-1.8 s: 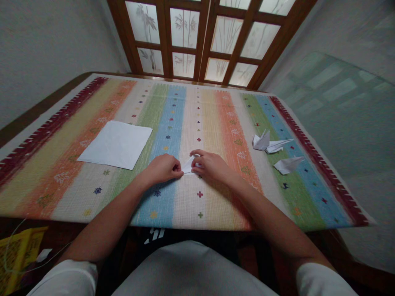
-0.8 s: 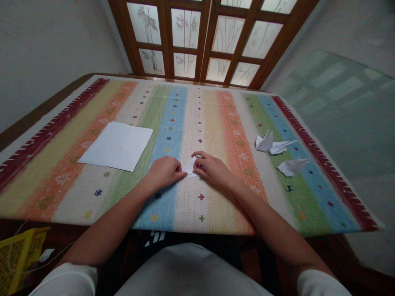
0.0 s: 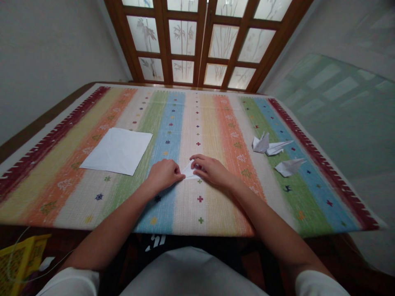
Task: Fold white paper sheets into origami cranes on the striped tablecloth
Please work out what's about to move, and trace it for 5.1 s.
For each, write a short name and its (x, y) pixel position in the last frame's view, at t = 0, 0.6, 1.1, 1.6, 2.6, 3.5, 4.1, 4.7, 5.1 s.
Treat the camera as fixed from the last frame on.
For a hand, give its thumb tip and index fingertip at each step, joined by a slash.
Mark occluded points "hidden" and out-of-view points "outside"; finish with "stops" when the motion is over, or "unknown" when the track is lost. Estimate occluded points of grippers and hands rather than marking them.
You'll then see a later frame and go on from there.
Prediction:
left hand: (182, 176)/(177, 179) (179, 178)/(181, 173) (184, 176)/(188, 169) (184, 172)/(186, 170) (183, 174)/(186, 174) (183, 175)/(186, 176) stops
right hand: (195, 171)/(192, 171) (198, 170)/(187, 169) (199, 170)/(189, 165) (196, 164)/(190, 164) (198, 169)/(195, 169) (198, 169)/(192, 171) (197, 164)/(195, 167) (202, 168)/(196, 170) (198, 170)/(196, 172)

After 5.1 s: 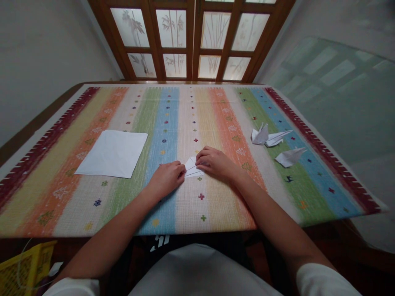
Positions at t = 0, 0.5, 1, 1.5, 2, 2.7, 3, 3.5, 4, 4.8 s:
partly folded white origami paper: (193, 168) (193, 168) (193, 168) (193, 166) (198, 165) (200, 163) (201, 164) (201, 159) (197, 165) (198, 175)
left hand: (183, 173)/(184, 176) (182, 176)/(184, 176) (181, 175)/(184, 176) (185, 172)/(184, 173) (191, 170)/(195, 168) (195, 173)/(198, 171) (197, 177)/(198, 169) (192, 169)/(196, 159) (189, 169)/(191, 162) (194, 173)/(194, 166)
right hand: (197, 166)/(196, 169) (198, 166)/(195, 168) (199, 167)/(195, 167) (198, 167)/(195, 167) (198, 167)/(191, 163) (200, 169)/(195, 159) (201, 168)/(195, 154) (211, 145)/(205, 146) (203, 172)/(197, 150) (199, 169)/(198, 170)

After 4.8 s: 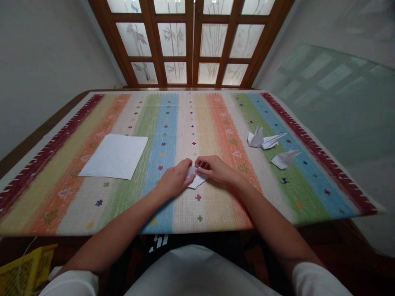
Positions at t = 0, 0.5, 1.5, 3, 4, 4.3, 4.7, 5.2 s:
partly folded white origami paper: (196, 177) (196, 177) (195, 174) (191, 168) stops
left hand: (193, 175)/(192, 168) (195, 176)/(191, 168) (194, 185)/(191, 183) (181, 175)/(185, 177) (182, 173)/(184, 174) (182, 173)/(185, 173) (180, 174)/(184, 176) (174, 174)/(179, 178)
right hand: (197, 171)/(196, 172) (195, 171)/(195, 172) (196, 188)/(197, 183) (196, 171)/(197, 174) (196, 171)/(191, 169) (195, 171)/(191, 171) (195, 170)/(194, 173) (195, 170)/(191, 170)

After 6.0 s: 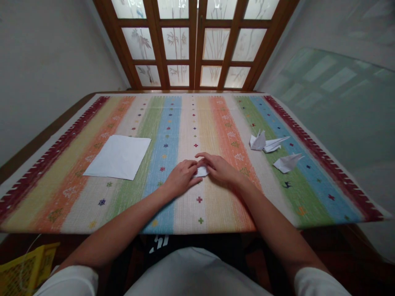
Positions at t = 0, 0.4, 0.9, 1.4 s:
partly folded white origami paper: (201, 170) (201, 166) (193, 157) (194, 159)
left hand: (201, 179)/(198, 175) (196, 169)/(192, 171) (189, 158)/(183, 160) (193, 161)/(189, 160)
right hand: (207, 167)/(193, 159) (216, 145)/(218, 147) (192, 165)/(196, 164) (193, 162)/(198, 163)

